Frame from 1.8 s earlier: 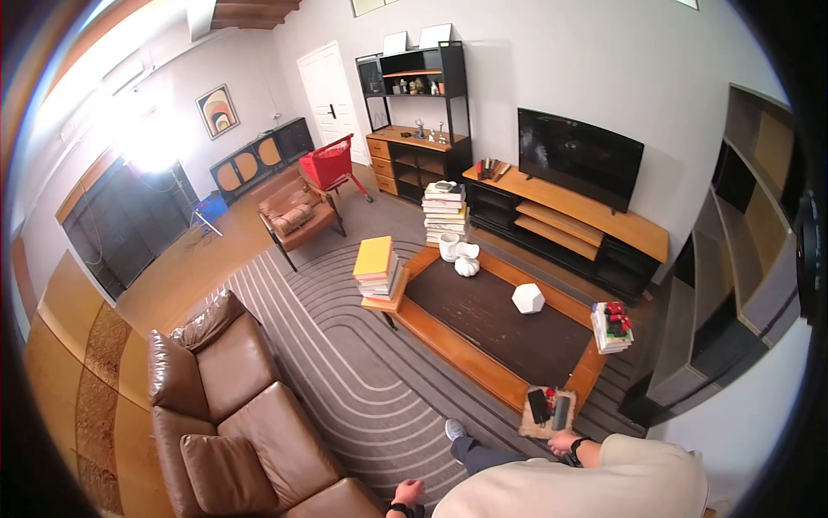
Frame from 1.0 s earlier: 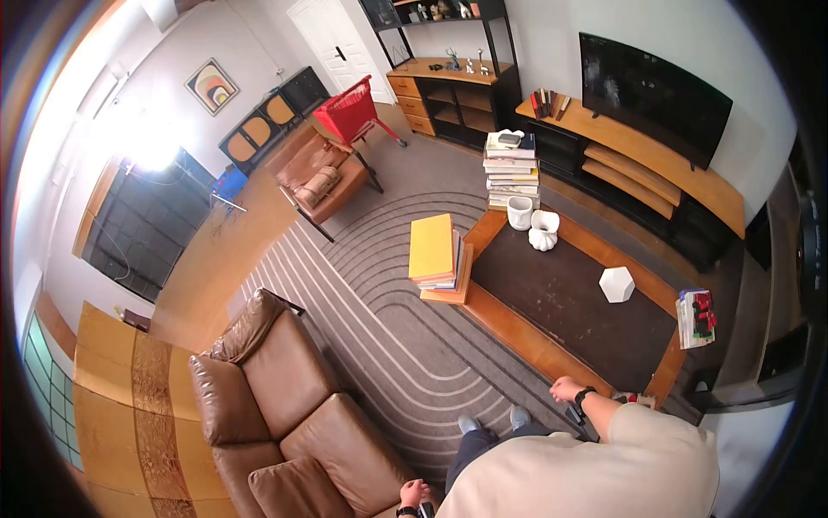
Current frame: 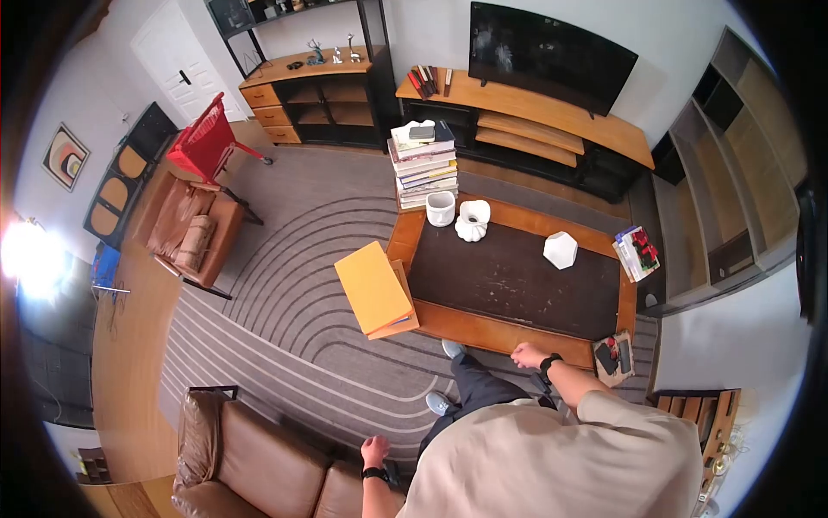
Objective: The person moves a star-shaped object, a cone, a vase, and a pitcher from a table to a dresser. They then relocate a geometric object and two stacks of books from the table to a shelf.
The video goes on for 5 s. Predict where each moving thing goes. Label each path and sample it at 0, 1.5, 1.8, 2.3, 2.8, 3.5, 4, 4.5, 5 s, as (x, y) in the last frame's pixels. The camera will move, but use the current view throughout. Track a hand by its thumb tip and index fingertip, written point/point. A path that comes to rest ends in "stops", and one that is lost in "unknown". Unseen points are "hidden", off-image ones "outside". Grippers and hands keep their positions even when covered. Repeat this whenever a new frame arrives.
white ribbed vase with flared neck: (472, 223) (474, 255) (474, 297) (418, 337) (373, 387) (329, 429) (351, 454) (368, 420) (373, 402)
left hand: (378, 436)/(381, 436) (373, 416)/(372, 419) (381, 373)/(376, 373) (428, 365)/(406, 318) (384, 403)/(363, 368) (339, 424)/(317, 418) (347, 445)/(347, 449) (371, 415)/(352, 420) (380, 401)/(355, 400)
right hand: (512, 355)/(514, 359) (480, 252)/(474, 262) (486, 295)/(483, 309) unknown

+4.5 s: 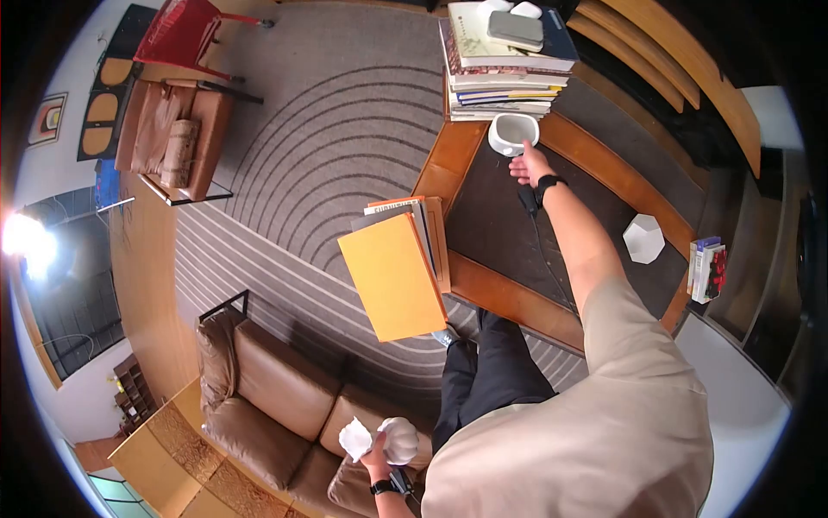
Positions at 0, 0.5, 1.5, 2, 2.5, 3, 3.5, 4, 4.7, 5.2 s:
white ribbed vase with flared neck: (379, 442) (386, 427) (362, 422) (333, 436) (305, 423) (229, 361) (195, 281) (167, 206) (179, 100) (193, 29)
white cup-shaped face vase: (514, 133) (514, 140) (543, 331) (486, 384) (468, 354) (410, 359) (350, 323) (314, 236) (328, 59) outside
left hand: (382, 435)/(362, 430) (393, 422)/(367, 413) (359, 418)/(347, 414) (335, 433)/(327, 427) (311, 416)/(301, 410) (231, 360)/(226, 353) (204, 284)/(197, 271) (173, 204)/(175, 204) (182, 93)/(183, 90) (196, 26)/(198, 26)
right hand: (524, 139)/(513, 160) (519, 150)/(508, 159) (546, 340)/(536, 349) (489, 399)/(485, 393) (463, 366)/(464, 365) (410, 372)/(409, 375) (339, 324)/(341, 329) (301, 244)/(309, 251) (323, 64)/(322, 77) outside

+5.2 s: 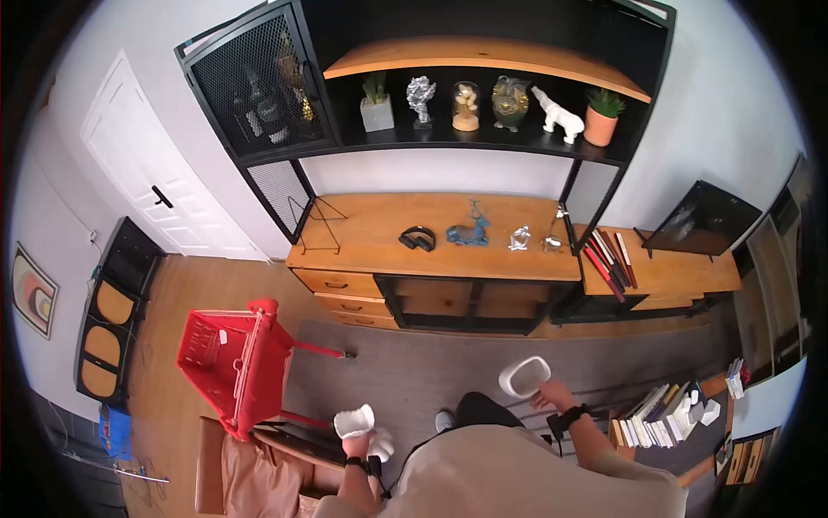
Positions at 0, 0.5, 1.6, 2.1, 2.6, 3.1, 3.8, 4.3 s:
white ribbed vase with flared neck: (362, 433) (358, 291) (369, 228) (361, 223) (363, 229) (364, 235) (354, 222) (354, 225)
white cup-shaped face vase: (524, 377) (459, 272) (392, 207) hidden hidden hidden hidden (391, 197)
left hand: (375, 434)/(360, 424) (370, 291)/(357, 275) (367, 227)/(359, 217) (358, 219)/(353, 211) (360, 226)/(355, 215) (362, 227)/(357, 219) (359, 219)/(358, 212) (350, 319)/(351, 316)
right hand: (537, 384)/(534, 397) (474, 274)/(471, 288) (404, 197)/(399, 204) (404, 200)/(401, 204) (396, 192)/(396, 196) (380, 189)/(385, 190) (471, 307)/(462, 309) (464, 460)/(458, 456)

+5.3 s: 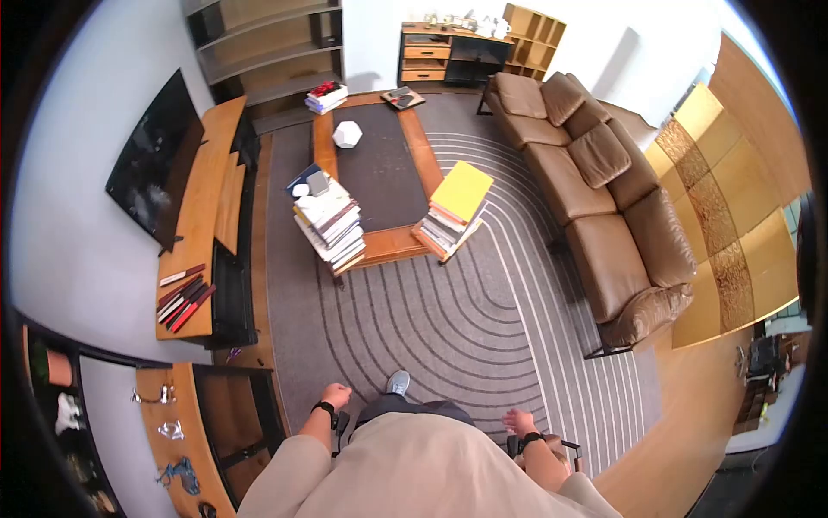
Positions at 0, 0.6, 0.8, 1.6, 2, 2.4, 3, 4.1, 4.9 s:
left hand: (350, 390)/(350, 395) (411, 346)/(409, 351) (443, 333)/(439, 338) (504, 246)/(499, 253) (518, 197)/(515, 202) (502, 180)/(503, 186) (479, 155)/(479, 158) (479, 127)/(480, 129) (465, 104)/(466, 108)
right hand: (511, 410)/(505, 413) (551, 363)/(544, 366) (567, 344)/(562, 347) (601, 266)/(597, 270) (602, 236)/(599, 239) (585, 197)/(583, 200) (529, 131)/(529, 135) (377, 104)/(361, 106) (342, 119)/(339, 127)

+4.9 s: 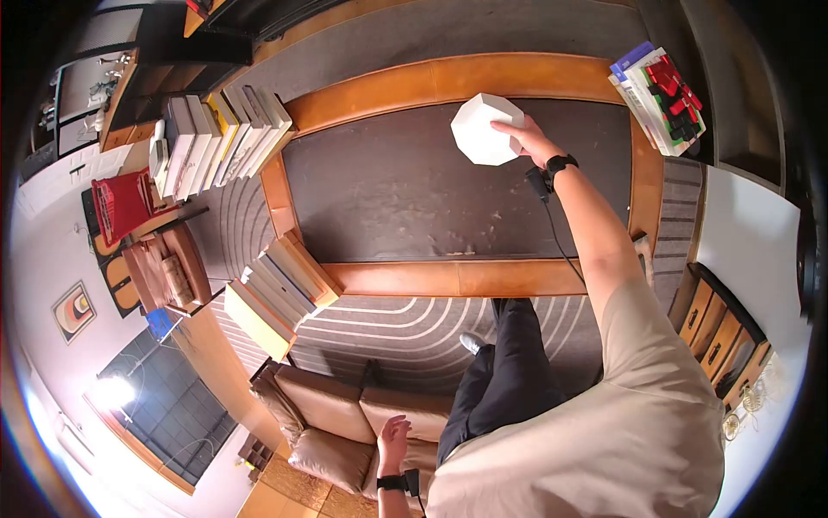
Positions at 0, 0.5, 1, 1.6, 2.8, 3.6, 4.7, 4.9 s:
white geometric dodecahedron: (488, 129) (496, 135) hidden hidden hidden hidden (104, 255) (95, 237)
left hand: (404, 423)/(405, 418) (415, 401)/(415, 395) (391, 391)/(391, 385) (317, 367)/(320, 366) (325, 424)/(325, 425) (193, 397)/(194, 389) (89, 276)/(95, 258) (80, 256)/(86, 239)
right hand: (494, 125)/(495, 116) (510, 134)/(512, 122) unknown

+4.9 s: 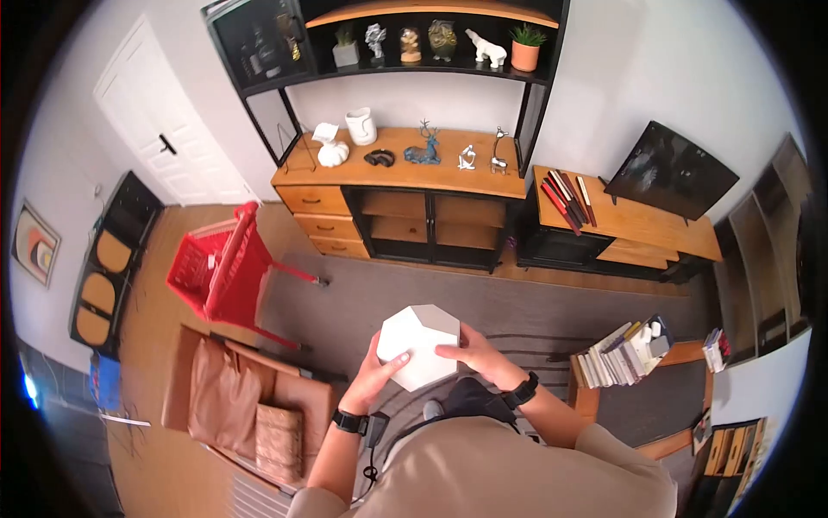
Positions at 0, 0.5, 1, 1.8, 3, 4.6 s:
white geometric dodecahedron: (419, 347) (396, 223) (357, 184) (353, 154) (372, 156) (372, 153)
black headphones: (379, 158) (379, 158) (379, 158) (393, 174) hidden (404, 140)
left hand: (407, 357)/(394, 330) (380, 221)/(379, 223) (341, 176)/(348, 185) (345, 148)/(346, 155) (365, 146)/(364, 160) (331, 250)/(329, 255)
right hand: (439, 351)/(438, 327) (414, 212)/(412, 213) (399, 166)/(401, 172) (396, 162)/(398, 159) (385, 138)/(388, 148) (379, 388)/(374, 387)

